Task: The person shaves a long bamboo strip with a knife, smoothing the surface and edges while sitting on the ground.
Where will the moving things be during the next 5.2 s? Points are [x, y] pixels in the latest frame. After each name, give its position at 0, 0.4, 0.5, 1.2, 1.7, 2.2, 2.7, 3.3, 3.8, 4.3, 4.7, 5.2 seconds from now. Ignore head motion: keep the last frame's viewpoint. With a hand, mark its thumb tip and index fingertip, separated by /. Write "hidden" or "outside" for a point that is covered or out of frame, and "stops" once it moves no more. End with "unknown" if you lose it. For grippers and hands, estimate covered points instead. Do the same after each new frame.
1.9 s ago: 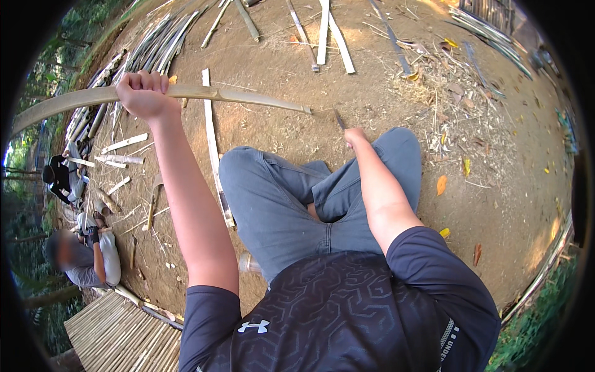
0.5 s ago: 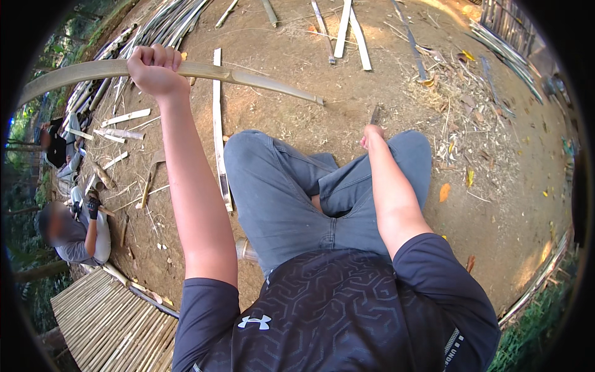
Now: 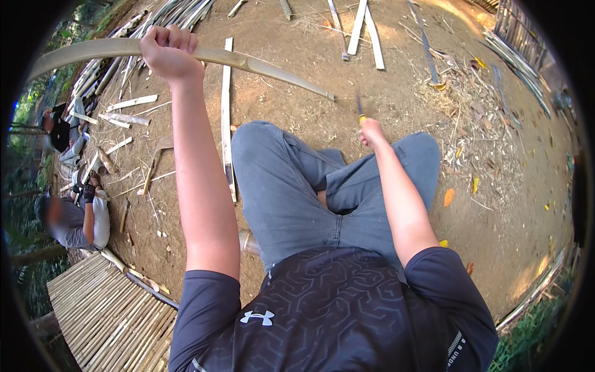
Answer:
long bamboo strip: [226, 58] [243, 44] [242, 46] [242, 45] [244, 42] [243, 44] [288, 30] [304, 30] outside [276, 4] [294, 4] [310, 1]
yellow-handled knife: [360, 110] [351, 140] [374, 128] [397, 97] [418, 102] [429, 99] [414, 82] [348, 71] [343, 68] [358, 79] [354, 84] [345, 86]
left hand: [156, 26]/[166, 43] [172, 7]/[179, 26] [168, 10]/[176, 28] [168, 11]/[176, 29] [167, 9]/[175, 27] [167, 12]/[176, 27] outside outside outside outside outside outside
right hand: [367, 124]/[362, 125] [369, 144]/[368, 145] [373, 137]/[373, 136] [413, 111]/[414, 109] [414, 115]/[414, 115] [421, 110]/[422, 112] [414, 103]/[417, 98] [357, 94]/[359, 89] [351, 82]/[352, 78] [365, 93]/[368, 88] [355, 98]/[357, 99] [359, 98]/[360, 102]

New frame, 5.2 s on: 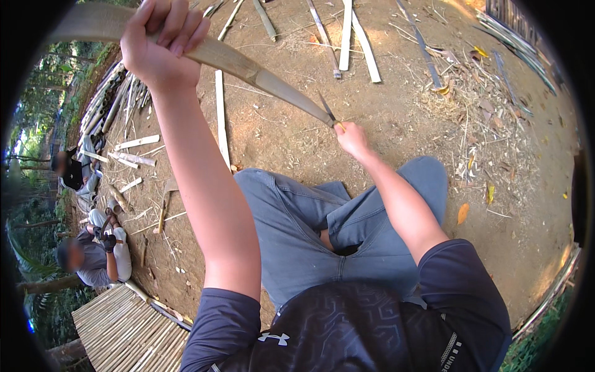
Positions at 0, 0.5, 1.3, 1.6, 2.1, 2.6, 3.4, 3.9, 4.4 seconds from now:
long bamboo strip: [232, 61] [201, 94] [183, 116] [183, 116] [186, 113] [184, 118] [190, 106] [182, 156] [186, 170]
yellow-handled knife: [330, 113] [321, 120] [315, 127] [321, 125] [319, 131] [288, 130] [335, 104] [301, 127] [276, 153]
left hand: outside/[164, 17] [111, 71]/[119, 89] [106, 108]/[113, 120] [107, 112]/[115, 123] [105, 109]/[115, 120] [105, 115]/[115, 124] [111, 100]/[121, 112] [119, 156]/[132, 167] [127, 169]/[140, 180]
right hand: [347, 124]/[349, 128] [324, 134]/[326, 138] [324, 136]/[323, 140] [324, 135]/[326, 137] [319, 148]/[321, 143] [299, 147]/[302, 141] [330, 121]/[333, 123] [319, 139]/[319, 134] [296, 160]/[304, 156]

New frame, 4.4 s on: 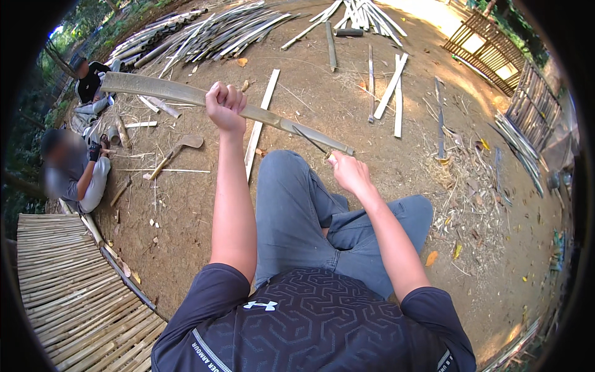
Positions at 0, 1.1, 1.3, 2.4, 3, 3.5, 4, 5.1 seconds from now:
long bamboo strip: [265, 117] [343, 114] [335, 116] [294, 109] [301, 106] [301, 104] [313, 102] [316, 88]
yellow-handled knife: [319, 148] [367, 139] [362, 137] [316, 113] [323, 109] [323, 111] [342, 119] [346, 110]
left hand: [216, 85]/[220, 101] [327, 72]/[317, 90] [314, 80]/[307, 97] [253, 76]/[254, 92] [260, 72]/[259, 88] [266, 66]/[267, 82] [283, 63]/[278, 77] [285, 50]/[280, 64]
right hand: [333, 159]/[337, 160] [380, 158]/[380, 157] [372, 151]/[372, 152] [330, 127]/[335, 130] [334, 121]/[337, 125] [341, 126]/[346, 130] [360, 131]/[360, 133] [356, 119]/[357, 121]

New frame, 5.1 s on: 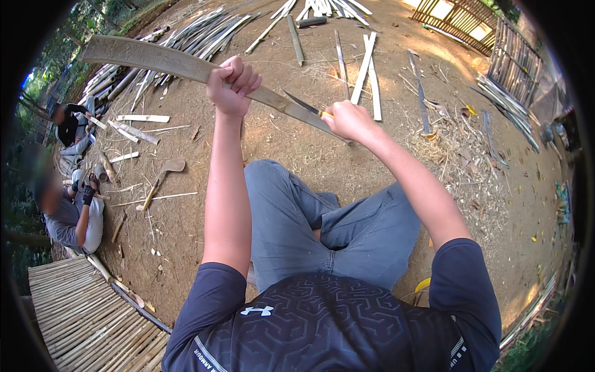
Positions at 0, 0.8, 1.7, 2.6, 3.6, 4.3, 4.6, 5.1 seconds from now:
long bamboo strip: [270, 98] [263, 91] [248, 96] hidden [263, 91] [334, 85] [290, 69] [276, 113]
yellow-handled knife: [311, 109] [318, 111] [291, 103] [307, 108] [345, 114] [382, 142] [380, 142] [365, 141]
left hand: [227, 67]/[227, 81] [228, 57]/[229, 72] [209, 67]/[211, 82] unknown
right hand: [323, 116]/[326, 117] [327, 117]/[329, 118] [311, 112]/[313, 112] [323, 113]/[325, 114] [354, 126]/[352, 127] [383, 150]/[377, 154] [381, 150]/[374, 155] [368, 155]/[367, 153]

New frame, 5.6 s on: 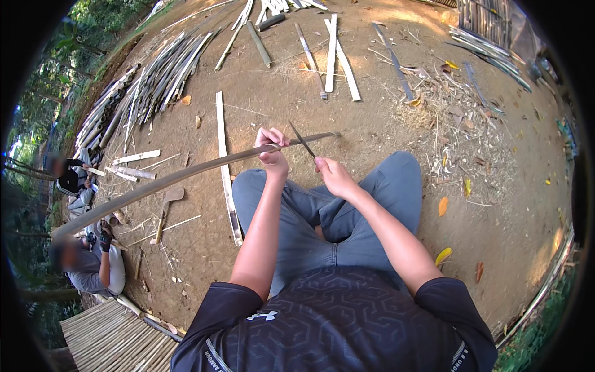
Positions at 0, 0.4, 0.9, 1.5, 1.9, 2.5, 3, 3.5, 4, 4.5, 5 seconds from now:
long bamboo strip: [251, 153] [242, 153] [237, 157] [234, 158] [228, 162] [238, 154] [229, 161] [234, 171] stops
yellow-handled knife: [308, 149] [307, 140] [305, 144] [303, 144] [305, 146] [327, 141] [319, 142] [308, 147] [307, 150] [303, 147] [307, 143]
left hand: [260, 160]/[274, 139] [246, 163]/[264, 142] [229, 167]/[251, 147] [225, 171]/[248, 149] [217, 172]/[241, 151] [222, 168]/[246, 147] [237, 165]/[257, 147] [246, 171]/[263, 152] [239, 172]/[258, 153] [233, 176]/[253, 156] [229, 179]/[249, 159]
right hand: [318, 158]/[321, 168] [311, 150]/[315, 161] [308, 149]/[314, 161] [312, 148]/[317, 159] [317, 148]/[321, 161] [330, 145]/[332, 155] [325, 149]/[326, 160] [317, 155]/[323, 164] [315, 160]/[322, 167] [309, 157]/[316, 161] [311, 152]/[318, 156]

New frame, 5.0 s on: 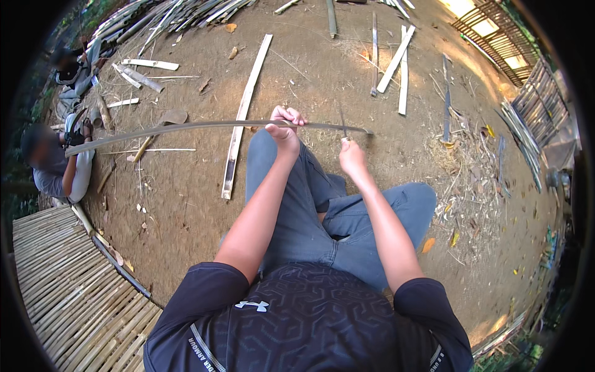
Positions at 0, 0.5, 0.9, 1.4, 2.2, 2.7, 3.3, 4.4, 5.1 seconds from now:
long bamboo strip: [265, 123] [255, 127] [255, 126] [254, 126] [257, 123] [257, 120] [254, 123] [250, 122] [246, 120]
yellow-handled knife: [345, 129] [347, 134] [351, 135] [342, 133] [368, 133] [330, 128] [320, 126] [317, 123] [341, 130]
left hand: [264, 130]/[290, 117] [255, 134]/[281, 120] [249, 134]/[278, 121] [243, 135]/[274, 122] [248, 127]/[273, 119] [268, 112]/[282, 115] [264, 115]/[279, 120] [256, 113]/[272, 117] [254, 112]/[268, 116]
right hand: [345, 140]/[348, 146] [348, 144]/[350, 151] [349, 146]/[352, 153] [346, 145]/[349, 153] [366, 142]/[367, 150] [334, 140]/[338, 149] [327, 136]/[331, 146] [328, 135]/[331, 145] [344, 136]/[346, 144]

